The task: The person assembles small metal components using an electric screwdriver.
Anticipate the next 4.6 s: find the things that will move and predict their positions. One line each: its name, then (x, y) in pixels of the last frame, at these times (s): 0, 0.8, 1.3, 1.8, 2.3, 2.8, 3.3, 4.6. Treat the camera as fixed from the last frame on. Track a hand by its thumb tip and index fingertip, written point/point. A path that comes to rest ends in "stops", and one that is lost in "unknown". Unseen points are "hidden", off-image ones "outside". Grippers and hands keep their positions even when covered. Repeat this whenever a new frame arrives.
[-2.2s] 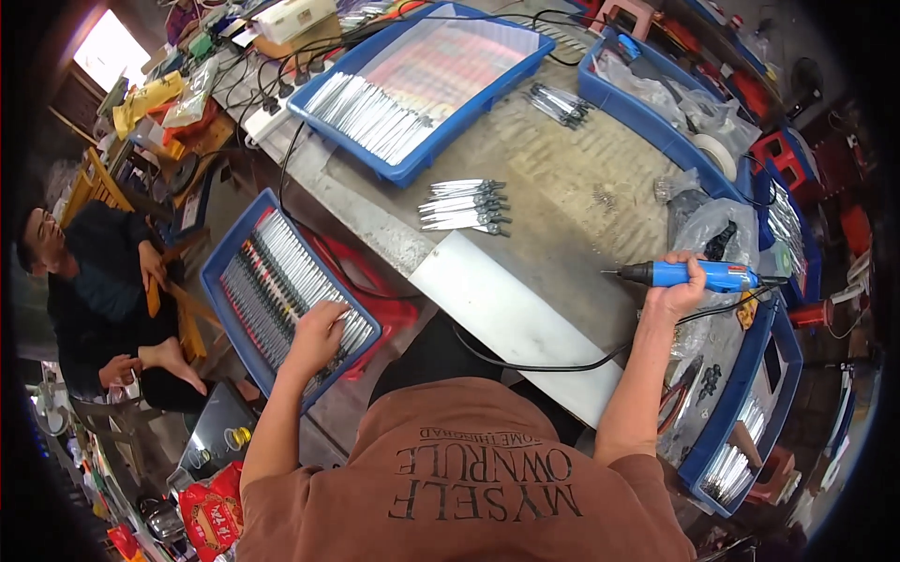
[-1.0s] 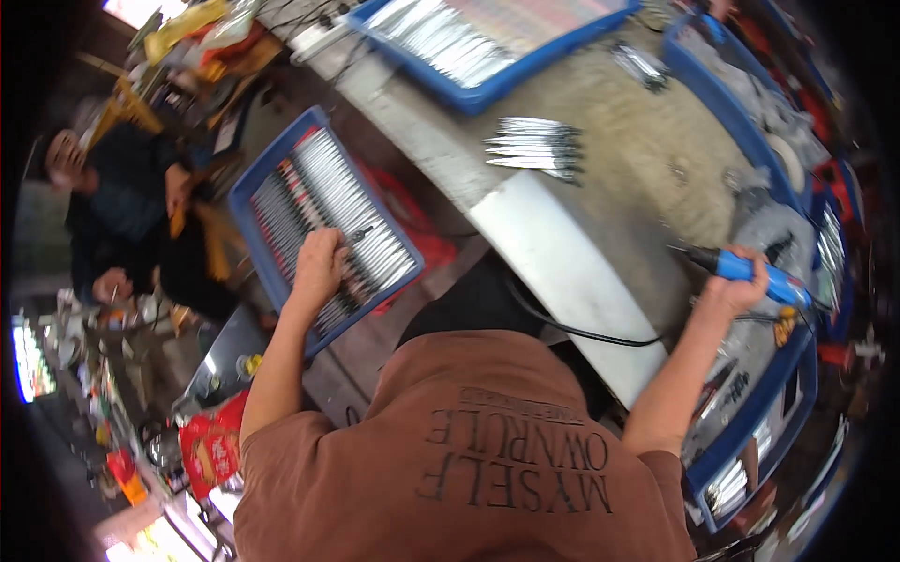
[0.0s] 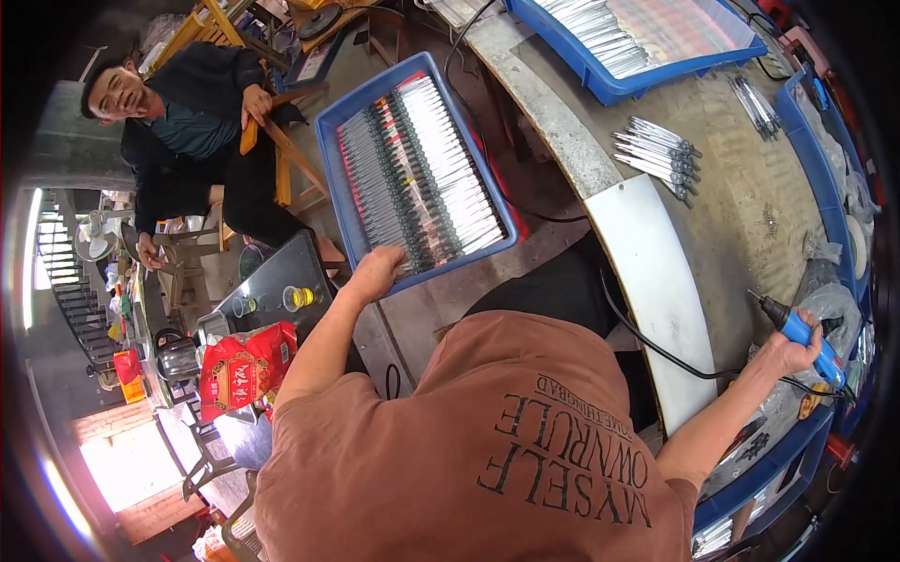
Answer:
silver drawing compass: hidden hidden hidden (661, 153) (493, 168) (395, 254) (395, 257) hidden
left hand: (398, 266)/(400, 259) (579, 182)/(584, 171) (644, 174)/(646, 163) (650, 175)/(655, 166) (493, 180)/(493, 166) (403, 257)/(401, 248) (399, 258)/(406, 248) (644, 164)/(648, 153)

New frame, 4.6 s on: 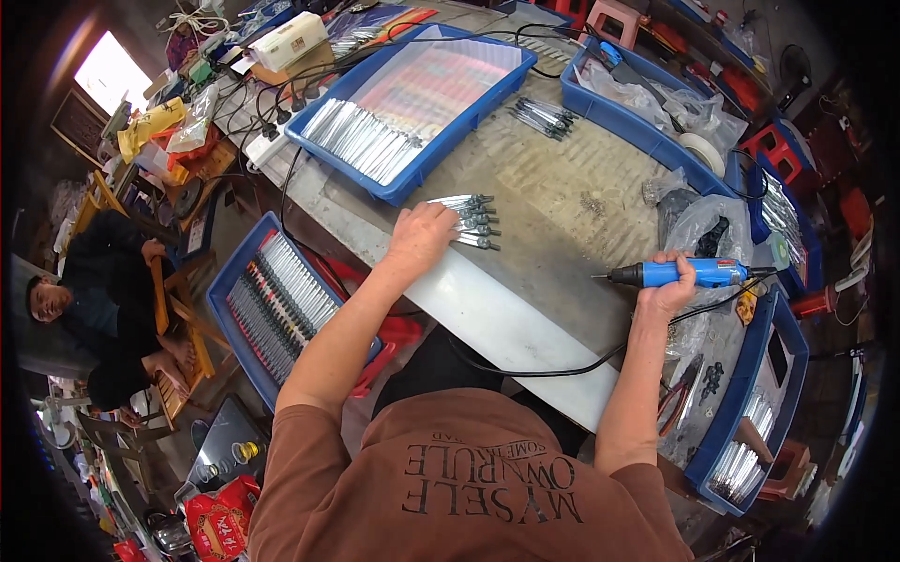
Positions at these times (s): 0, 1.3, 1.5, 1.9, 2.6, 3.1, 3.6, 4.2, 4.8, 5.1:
silver drawing compass: (461, 221) (294, 383) (301, 389) (303, 392) hidden hidden hidden hidden hidden hidden
silver drawing compass: hidden hidden hidden hidden hidden hidden (459, 213) (465, 215) (383, 270) (286, 356)
left hand: (454, 234)/(452, 223) (301, 381)/(296, 375) (309, 388)/(304, 382) (312, 394)/(308, 388) (384, 296)/(382, 284) (449, 223)/(447, 215) (454, 226)/(451, 216) (460, 224)/(457, 216) (383, 280)/(378, 268) (295, 355)/(289, 348)
right hand: (682, 257)/(687, 251) (699, 247)/(693, 251) (700, 247)/(694, 249) (701, 248)/(696, 249) (686, 255)/(688, 250) (683, 258)/(687, 253) (680, 258)/(686, 253) (682, 257)/(687, 253) (691, 254)/(689, 252) (700, 249)/(695, 252)

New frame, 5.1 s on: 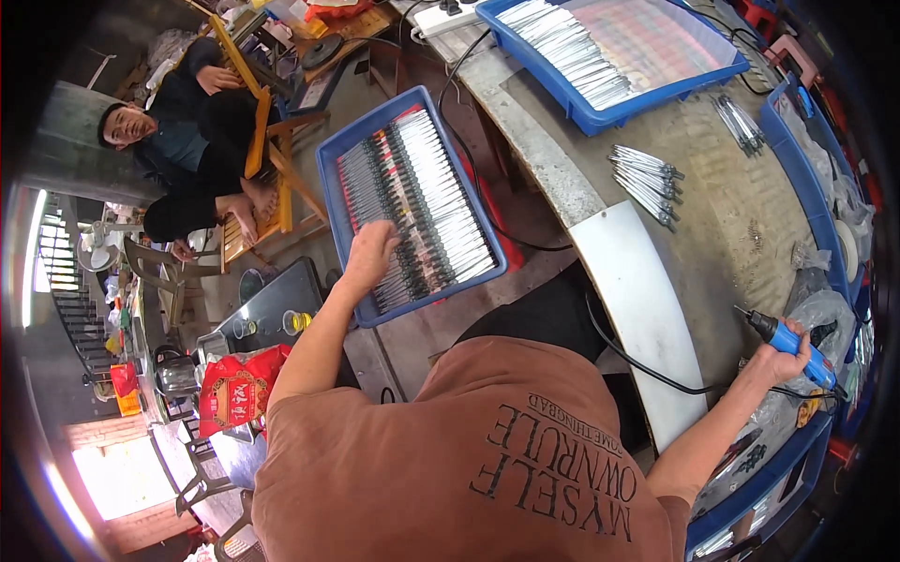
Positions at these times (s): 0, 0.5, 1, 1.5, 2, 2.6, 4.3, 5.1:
silver drawing compass: (387, 239) (385, 269) hidden hidden hidden hidden hidden hidden
silver drawing compass: hidden hidden hidden (648, 160) (647, 161) (507, 196) (380, 265) hidden
left hand: (398, 241)/(394, 232) (394, 274)/(391, 266) (402, 251)/(410, 236) (618, 178)/(625, 167) (640, 168)/(643, 159) (501, 206)/(504, 193) (380, 270)/(393, 254) (610, 188)/(616, 180)

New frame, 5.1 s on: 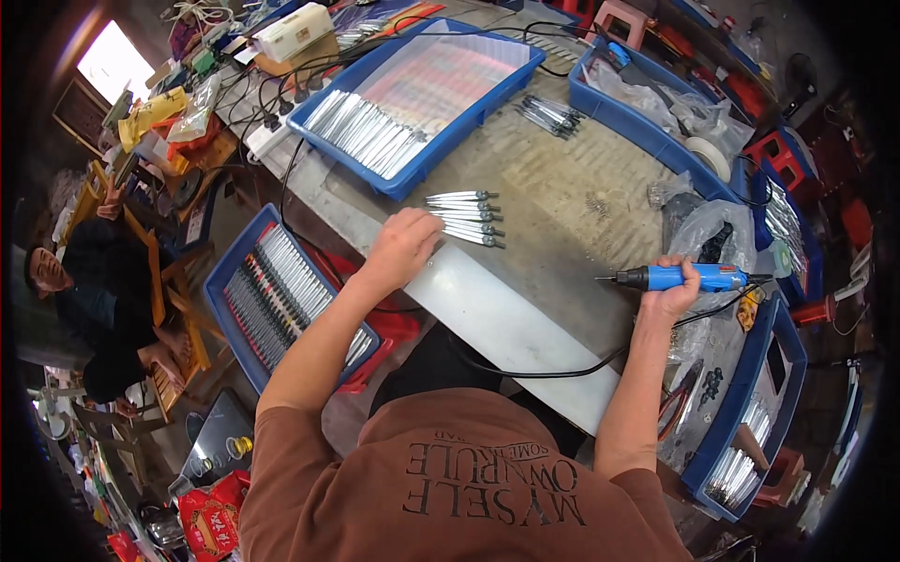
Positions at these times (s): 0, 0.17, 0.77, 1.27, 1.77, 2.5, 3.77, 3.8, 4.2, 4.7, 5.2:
silver drawing compass: (471, 237) (471, 237) (471, 237) (482, 239) (477, 238) (301, 295) hidden hidden hidden hidden hidden
left hand: (436, 236)/(437, 227) (467, 237)/(467, 228) (479, 243)/(478, 234) (480, 244)/(481, 233) (476, 235)/(476, 232) (311, 298)/(307, 287) (302, 337)/(301, 329) (308, 330)/(307, 321) (452, 244)/(456, 234) (478, 235)/(477, 225) (448, 241)/(449, 226)

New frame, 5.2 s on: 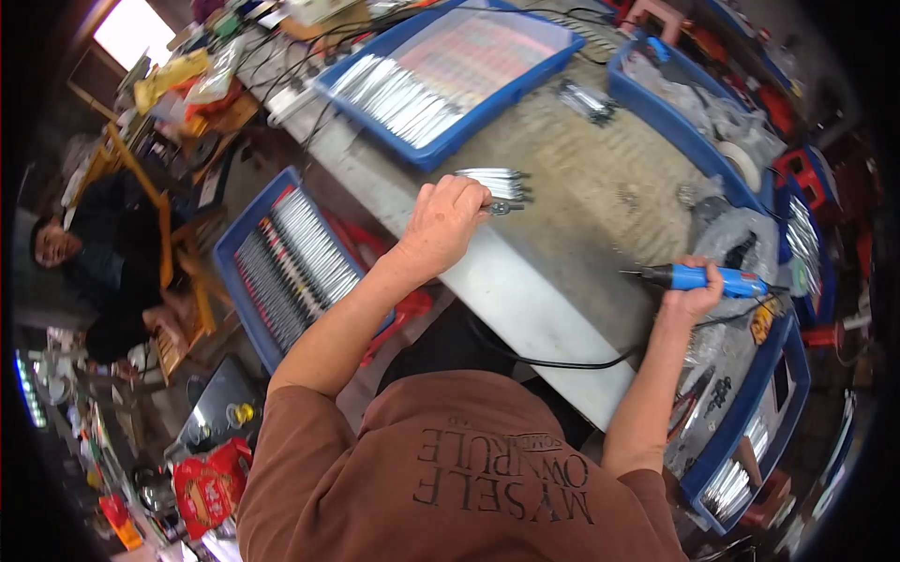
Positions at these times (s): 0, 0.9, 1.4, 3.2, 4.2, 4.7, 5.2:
silver drawing compass: (487, 208) (292, 326) (291, 329) hidden hidden hidden hidden
silver drawing compass: hidden (512, 178) (512, 178) (494, 191) (308, 281) (294, 321) (291, 319)
left hand: (478, 218)/(481, 202) (302, 324)/(298, 318) (297, 330)/(298, 322) (506, 211)/(505, 200) (307, 289)/(303, 282) (297, 321)/(293, 317) (290, 328)/(294, 313)

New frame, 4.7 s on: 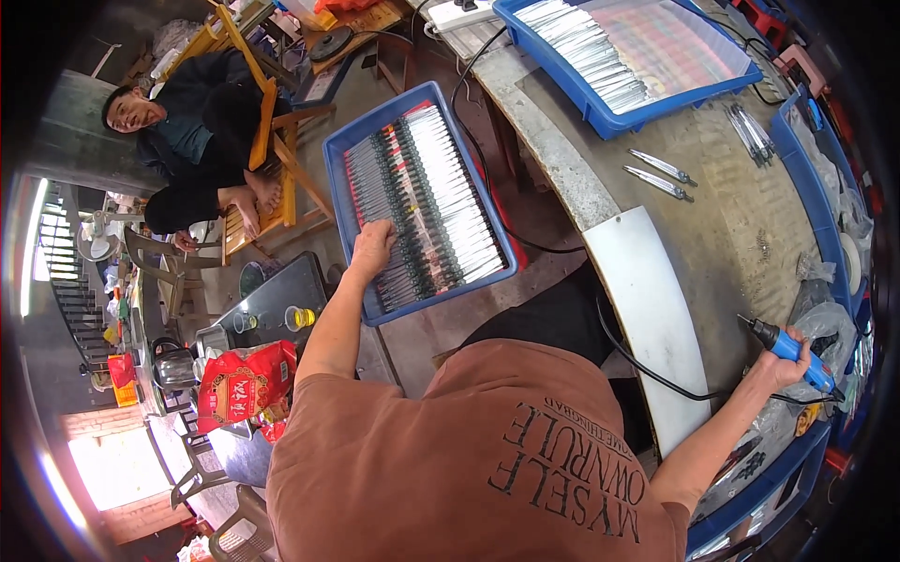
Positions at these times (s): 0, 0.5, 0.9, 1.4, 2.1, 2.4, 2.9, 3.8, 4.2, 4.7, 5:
silver drawing compass: (657, 183) (657, 183) (657, 183) (655, 183) (513, 186) (379, 221) (380, 231) hidden hidden hidden hidden
silver drawing compass: (661, 166) (661, 166) (661, 166) (661, 166) (661, 166) (661, 166) (661, 166) (663, 168) (655, 169) (450, 185) (378, 222)
left hand: (392, 238)/(390, 233) (383, 242)/(392, 229) (424, 218)/(430, 205) (651, 189)/(658, 178) (509, 195)/(510, 182) (391, 219)/(388, 211) (388, 234)/(387, 226) (645, 183)/(654, 170) (659, 176)/(661, 165) (454, 195)/(451, 185) (390, 220)/(386, 213)

